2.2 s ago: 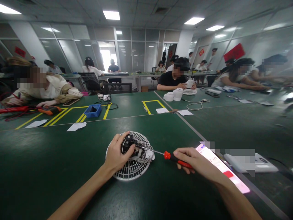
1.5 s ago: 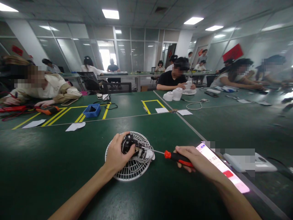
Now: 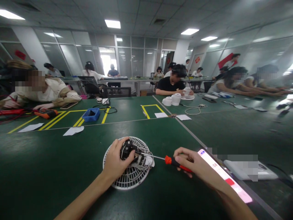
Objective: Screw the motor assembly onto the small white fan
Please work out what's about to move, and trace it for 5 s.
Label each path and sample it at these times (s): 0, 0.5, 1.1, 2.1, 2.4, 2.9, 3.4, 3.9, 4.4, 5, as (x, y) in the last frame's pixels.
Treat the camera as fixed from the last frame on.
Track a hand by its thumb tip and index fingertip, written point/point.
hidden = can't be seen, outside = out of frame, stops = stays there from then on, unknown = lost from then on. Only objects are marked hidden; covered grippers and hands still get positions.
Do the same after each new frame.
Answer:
left hand: (133, 150)/(129, 139) (132, 150)/(129, 139) (132, 149)/(128, 139) (133, 151)/(128, 139) (135, 152)/(128, 139) (135, 152)/(128, 139) (135, 153)/(128, 139) (134, 152)/(128, 139) (127, 147)/(127, 138) (135, 152)/(128, 139)
right hand: (172, 156)/(175, 160) (172, 153)/(170, 159) (174, 154)/(174, 154) (175, 152)/(170, 155) (175, 159)/(173, 153) (175, 153)/(169, 156) (176, 161)/(174, 151) (172, 155)/(169, 156) (171, 159)/(171, 157) (172, 161)/(173, 155)

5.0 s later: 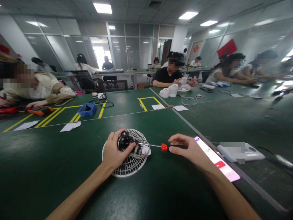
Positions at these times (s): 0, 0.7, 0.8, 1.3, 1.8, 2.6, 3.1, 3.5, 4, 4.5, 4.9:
right hand: (168, 148)/(169, 143) (168, 145)/(169, 144) (169, 145)/(170, 143) (168, 144)/(167, 145) (169, 146)/(168, 144) (169, 144)/(165, 142) (169, 148)/(168, 141) (169, 150)/(168, 141) (168, 144)/(165, 144) (168, 148)/(167, 142) (169, 140)/(164, 145)

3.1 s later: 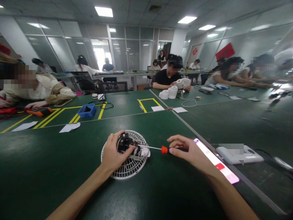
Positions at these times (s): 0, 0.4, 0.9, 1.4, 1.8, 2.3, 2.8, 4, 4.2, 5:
red and black screwdriver: (165, 150) (165, 150) (164, 151) (164, 151) (164, 152) (164, 150) (164, 152) (164, 150) (164, 150) (160, 144)
left hand: (132, 145)/(124, 132) (132, 144)/(125, 132) (132, 145)/(125, 132) (132, 145)/(124, 132) (132, 144)/(124, 132) (132, 144)/(124, 132) (132, 144)/(124, 132) (132, 145)/(124, 132) (132, 145)/(124, 132) (132, 145)/(120, 127)
right hand: (168, 150)/(168, 143) (168, 152)/(167, 142) (168, 145)/(164, 146) (168, 150)/(167, 144) (168, 141)/(164, 147) (168, 150)/(167, 144) (166, 145)/(163, 148) (167, 151)/(168, 144) (167, 149)/(167, 145) (162, 147)/(160, 142)

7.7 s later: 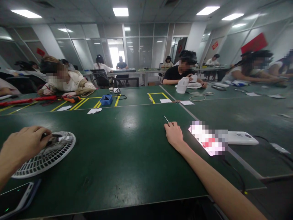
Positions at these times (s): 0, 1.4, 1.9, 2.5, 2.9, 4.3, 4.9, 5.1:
white fan grille with black motor assembly: (42, 153) (45, 151) (58, 145) (68, 141) (105, 131) (139, 126) stops
left hand: (50, 132)/(48, 135) (128, 134)/(128, 126) unknown
right hand: (168, 129)/(164, 128) (161, 132)/(156, 134) (167, 129)/(161, 131) (171, 126)/(165, 127) (161, 133)/(159, 132) (158, 131)/(158, 134) (160, 130)/(160, 133) (157, 133)/(156, 135)

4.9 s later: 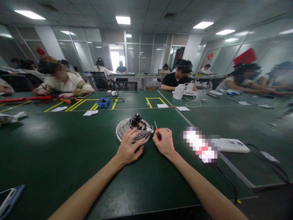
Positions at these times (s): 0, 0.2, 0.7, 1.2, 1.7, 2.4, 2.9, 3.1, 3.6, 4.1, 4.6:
red and black screwdriver: (157, 131) (157, 131) (157, 131) (157, 131) (158, 131) (157, 127) (148, 132) (147, 135) (147, 137) (157, 137) (158, 139)
left hand: (140, 145)/(145, 139) (141, 145)/(145, 139) (140, 143)/(146, 141) (140, 143)/(144, 141) (136, 138)/(137, 136) (133, 135)/(131, 136) (133, 136)/(133, 135) (131, 135)/(132, 134) (133, 135)/(131, 135) (134, 137)/(133, 136) (134, 137)/(134, 136)
right hand: (155, 135)/(155, 138) (152, 138)/(151, 141) (146, 143)/(144, 145) (148, 140)/(146, 142) (160, 136)/(163, 131) (164, 134)/(159, 131) (155, 137)/(152, 133) (154, 134)/(151, 135) (157, 130)/(154, 136) (164, 130)/(163, 135) (165, 130)/(165, 135)

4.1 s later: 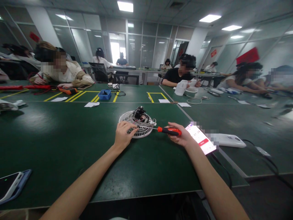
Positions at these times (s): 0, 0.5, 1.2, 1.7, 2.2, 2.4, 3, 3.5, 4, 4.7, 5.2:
red and black screwdriver: (160, 130) (161, 131) (162, 131) (163, 131) (165, 131) (164, 131) (162, 131) (156, 122) (155, 114) (164, 116) (166, 116)
small metal screw: hidden hidden hidden hidden hidden hidden hidden (133, 113) (139, 102) hidden hidden
left hand: (138, 128)/(136, 128) (138, 129)/(137, 128) (139, 130)/(137, 129) (140, 131)/(139, 130) (141, 132)/(140, 131) (141, 132)/(140, 130) (138, 130)/(138, 129) (134, 113)/(133, 114) (139, 99)/(133, 95) (147, 102)/(142, 101) (150, 102)/(143, 98)
right hand: (167, 123)/(166, 128) (167, 123)/(167, 128) (169, 123)/(168, 128) (170, 122)/(170, 127) (170, 122)/(171, 128) (170, 122)/(171, 127) (168, 123)/(169, 128) (164, 118)/(165, 120) (159, 119)/(160, 118) (169, 118)/(167, 119) (168, 120)/(168, 122)

